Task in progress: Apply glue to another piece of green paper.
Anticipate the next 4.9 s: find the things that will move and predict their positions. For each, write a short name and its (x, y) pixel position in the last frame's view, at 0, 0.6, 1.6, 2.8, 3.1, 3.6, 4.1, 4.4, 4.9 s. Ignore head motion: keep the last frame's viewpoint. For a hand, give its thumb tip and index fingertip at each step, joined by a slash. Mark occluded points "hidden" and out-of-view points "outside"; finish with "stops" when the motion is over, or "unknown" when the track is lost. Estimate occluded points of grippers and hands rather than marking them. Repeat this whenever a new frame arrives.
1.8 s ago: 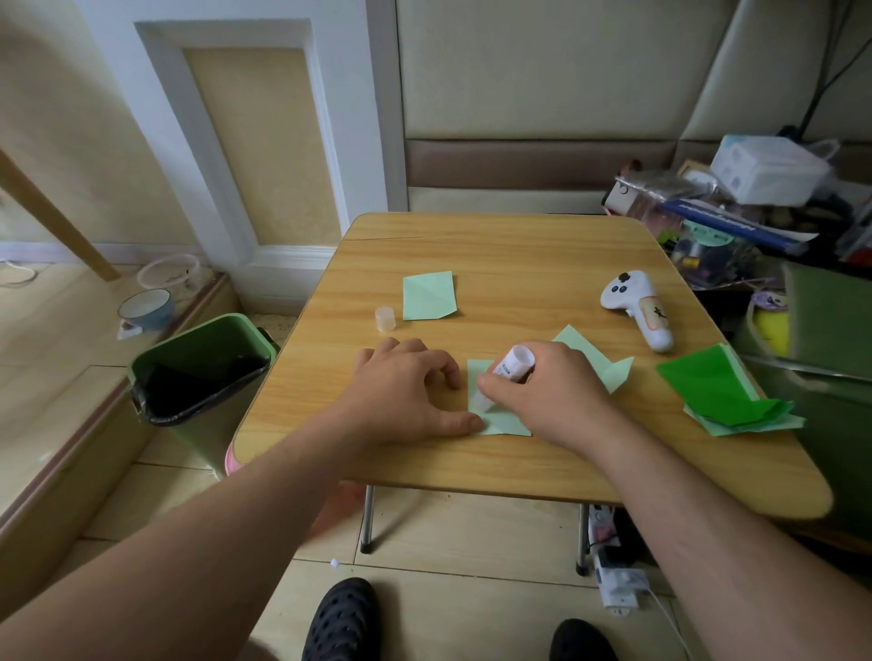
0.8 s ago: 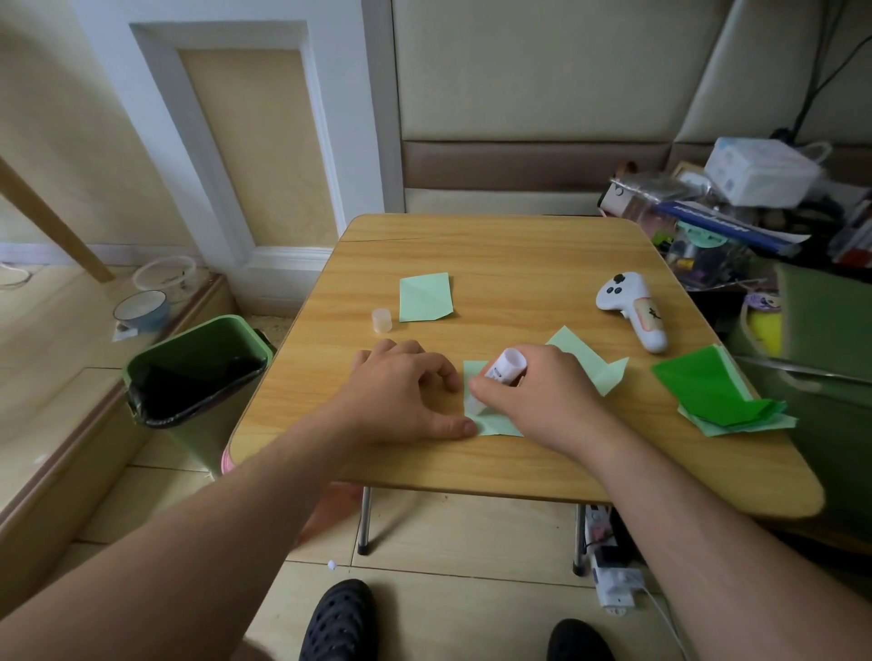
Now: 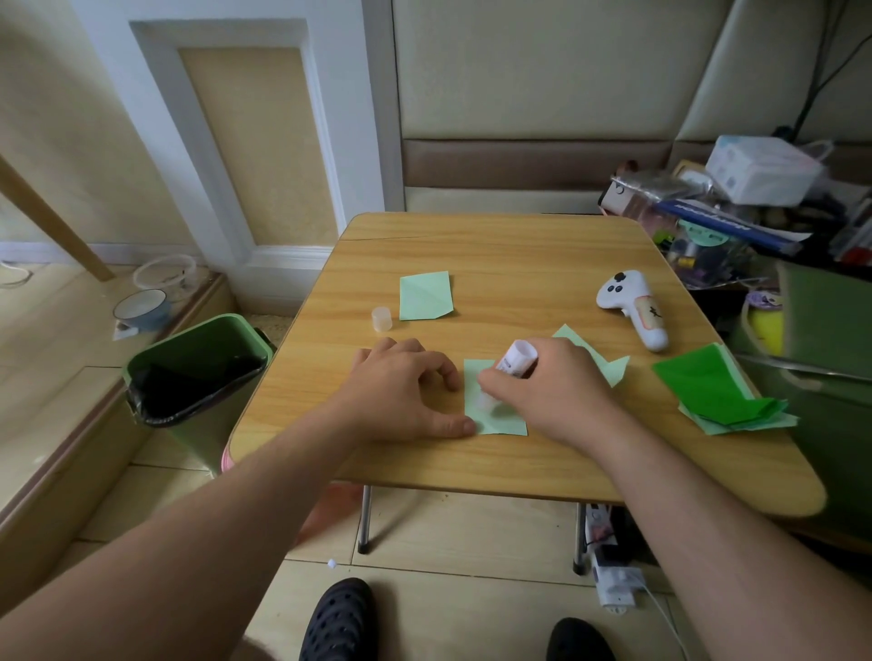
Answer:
white glue stick: (508, 371) (534, 375) (533, 376) (538, 369) (500, 383) (537, 381) (507, 385) (532, 385) (500, 386)
left hand: (476, 427)/(453, 386) (475, 427)/(454, 384) (475, 426)/(456, 381) (474, 422)/(458, 383) (471, 432)/(459, 383) (471, 427)/(459, 383) (472, 427)/(459, 382) (472, 428)/(459, 381) (446, 410)/(459, 383)
right hand: (487, 374)/(505, 387) (515, 385)/(532, 393) (517, 389)/(529, 396) (522, 381)/(542, 390) (478, 390)/(494, 398) (524, 397)/(537, 401) (483, 393)/(498, 399) (517, 399)/(527, 404) (476, 396)/(493, 402)

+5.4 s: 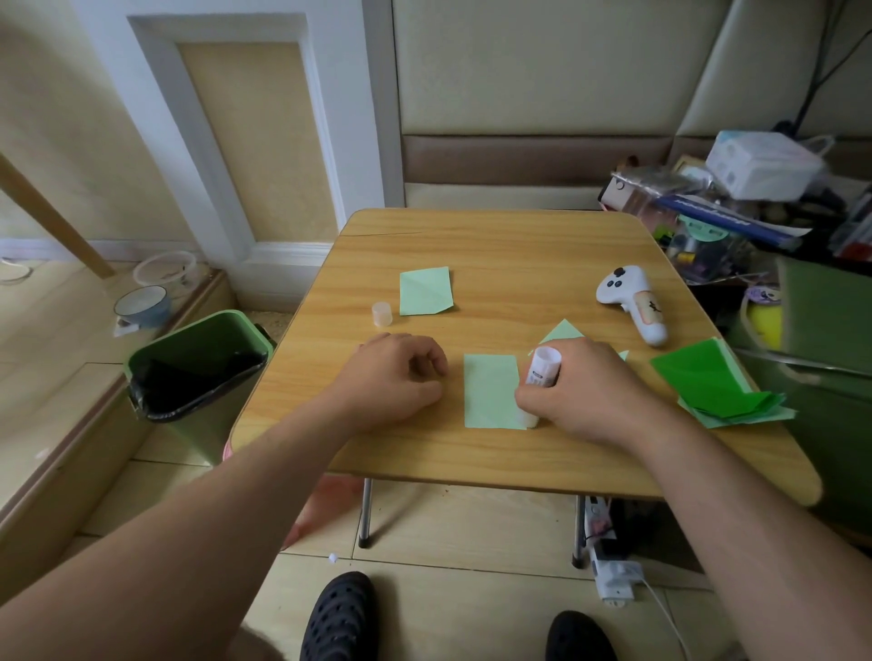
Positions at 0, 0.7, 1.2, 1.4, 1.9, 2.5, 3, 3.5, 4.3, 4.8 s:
white glue stick: (540, 379) (481, 383) (489, 371) (477, 376) (485, 365) (485, 355) (490, 345) (500, 329) (487, 332) (490, 326)
left hand: (435, 386)/(443, 376) (429, 382)/(440, 376) (431, 379)/(440, 375) (432, 377)/(438, 370) (434, 377)/(440, 370) (434, 376)/(440, 369) (434, 370)/(440, 366) stops
right hand: (528, 393)/(537, 400) (466, 393)/(480, 397) (472, 376)/(491, 385) (459, 383)/(478, 391) (471, 372)/(490, 383) (471, 361)/(486, 376) (476, 347)/(491, 366) (487, 333)/(504, 349) (474, 335)/(491, 349) (479, 330)/(491, 345)

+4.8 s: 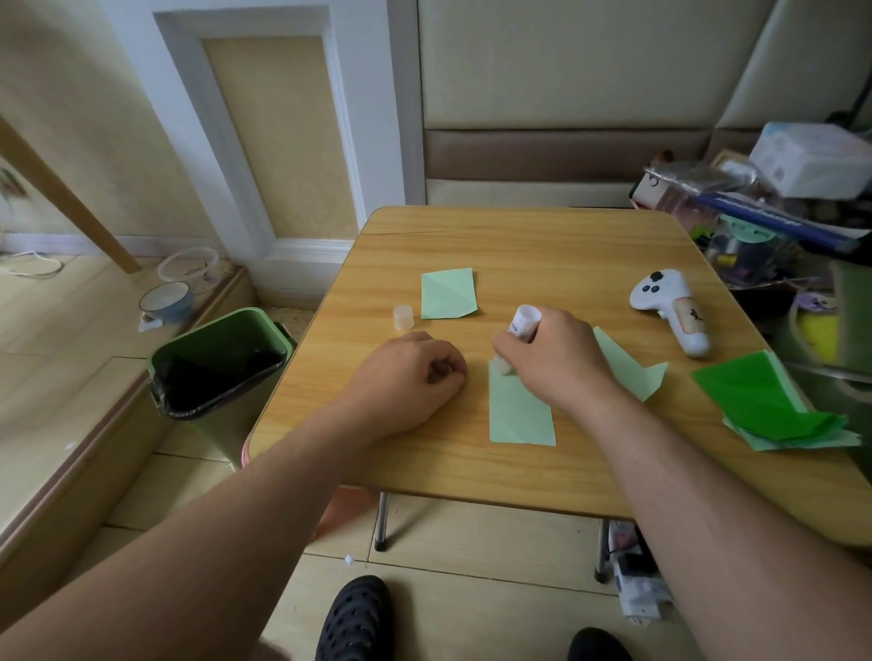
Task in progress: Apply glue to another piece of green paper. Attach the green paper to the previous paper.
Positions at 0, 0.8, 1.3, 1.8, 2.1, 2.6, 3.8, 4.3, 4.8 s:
white glue stick: (518, 334) (515, 329) (498, 297) (478, 295) (477, 304) (404, 310) (400, 328) stops
light green paper rectangle: (627, 365) (627, 365) (627, 365) (627, 365) (627, 365) (627, 365) (639, 338) (585, 355) (571, 344)
left hand: (459, 375)/(463, 372) (460, 374)/(464, 371) (462, 329)/(469, 337) (469, 301)/(481, 297) (482, 310)/(492, 300) (416, 320)/(405, 309) (531, 389)/(534, 374) (529, 378)/(531, 347) (504, 366)/(502, 320)
right hand: (506, 338)/(518, 354) (501, 329)/(516, 346) (508, 281)/(494, 291) (498, 305)/(486, 298) (499, 313)/(482, 318) (576, 322)/(567, 317) (616, 333)/(592, 327) (550, 343)/(543, 326) (540, 373)/(538, 325)

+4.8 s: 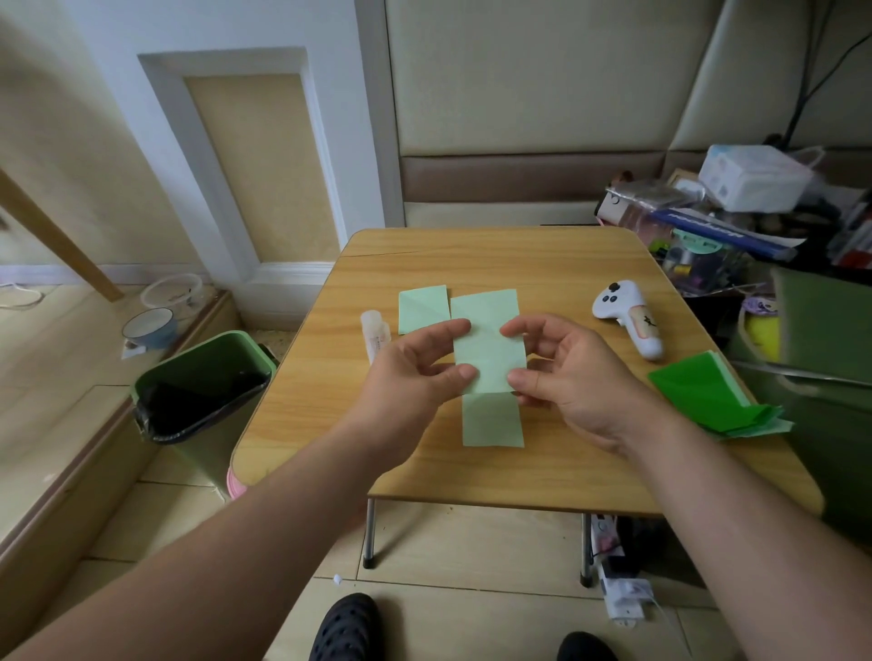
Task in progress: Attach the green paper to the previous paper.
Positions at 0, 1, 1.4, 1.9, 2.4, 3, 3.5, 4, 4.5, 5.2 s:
light green paper rectangle: (489, 342) (493, 396) stops
left hand: (472, 374)/(469, 331) (466, 420)/(467, 396) (472, 423)/(472, 398) (479, 428)/(474, 398) (480, 433)/(476, 401) (484, 434)/(482, 404) (485, 437)/(479, 404) (466, 432)/(464, 401) (488, 426)/(460, 372) (488, 420)/(461, 349)
right hand: (505, 379)/(500, 335) (519, 426)/(509, 403) (503, 425)/(505, 403) (495, 437)/(505, 407) (496, 440)/(502, 409) (495, 439)/(503, 405) (497, 437)/(506, 417) (508, 437)/(513, 416) (489, 426)/(512, 395) (487, 413)/(492, 332)

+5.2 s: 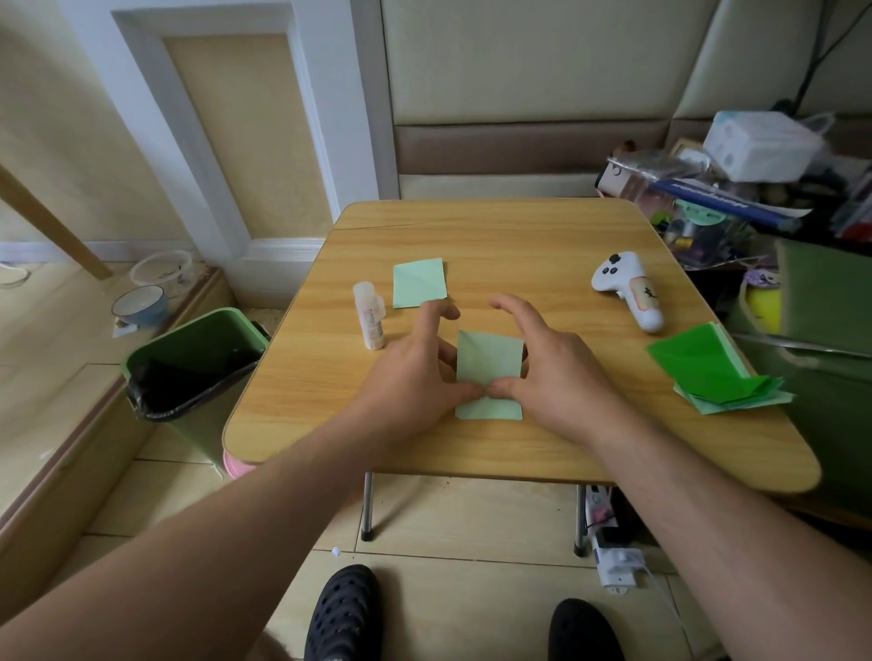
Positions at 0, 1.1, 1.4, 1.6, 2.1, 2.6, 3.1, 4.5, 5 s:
left hand: (484, 393)/(457, 320) (477, 382)/(446, 381) (468, 383)/(445, 378) (478, 381)/(446, 378) (476, 373)/(449, 372) (477, 368)/(471, 351) (478, 364)/(474, 350) (474, 350)/(474, 342) (477, 346)/(478, 337)
right hand: (483, 386)/(489, 302) (486, 382)/(506, 380) (497, 378)/(504, 371) (483, 377)/(493, 367) (483, 372)/(490, 354) (485, 367)/(487, 358) (481, 362)/(486, 356) (484, 351)/(491, 352) (486, 347)/(494, 349)

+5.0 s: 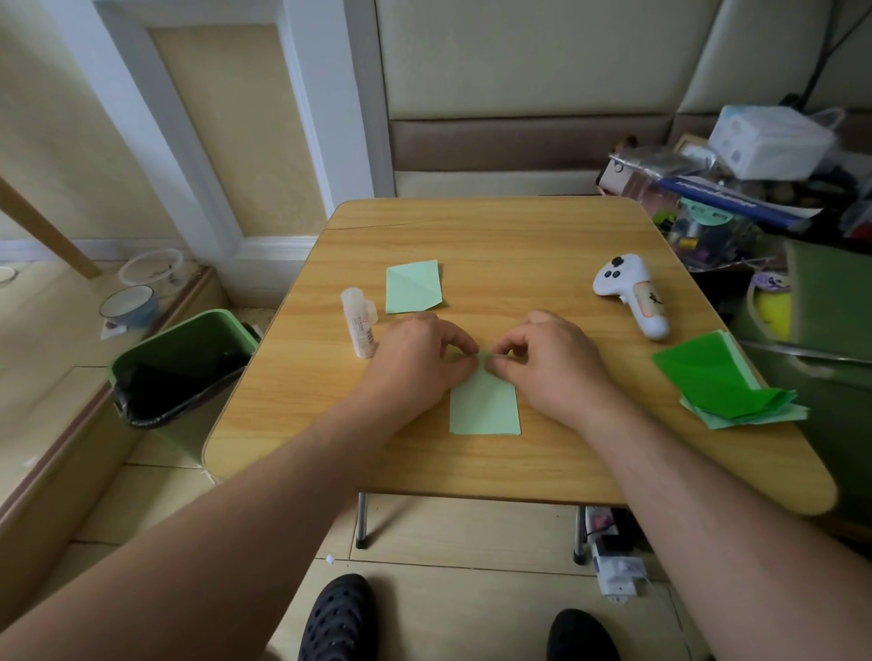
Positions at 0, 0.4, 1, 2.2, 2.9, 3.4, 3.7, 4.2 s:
left hand: (473, 355)/(474, 345) (470, 351)/(469, 342) (472, 348)/(473, 340) (457, 342)/(462, 340) (460, 402)/(465, 394) (467, 432)/(471, 413) (491, 402)/(479, 393) (454, 436)/(467, 405)
right hand: (483, 356)/(492, 359) (491, 353)/(499, 357) (482, 347)/(488, 353) (505, 340)/(512, 347) (501, 393)/(513, 392) (508, 436)/(520, 424) (497, 403)/(510, 398) (517, 439)/(515, 416)

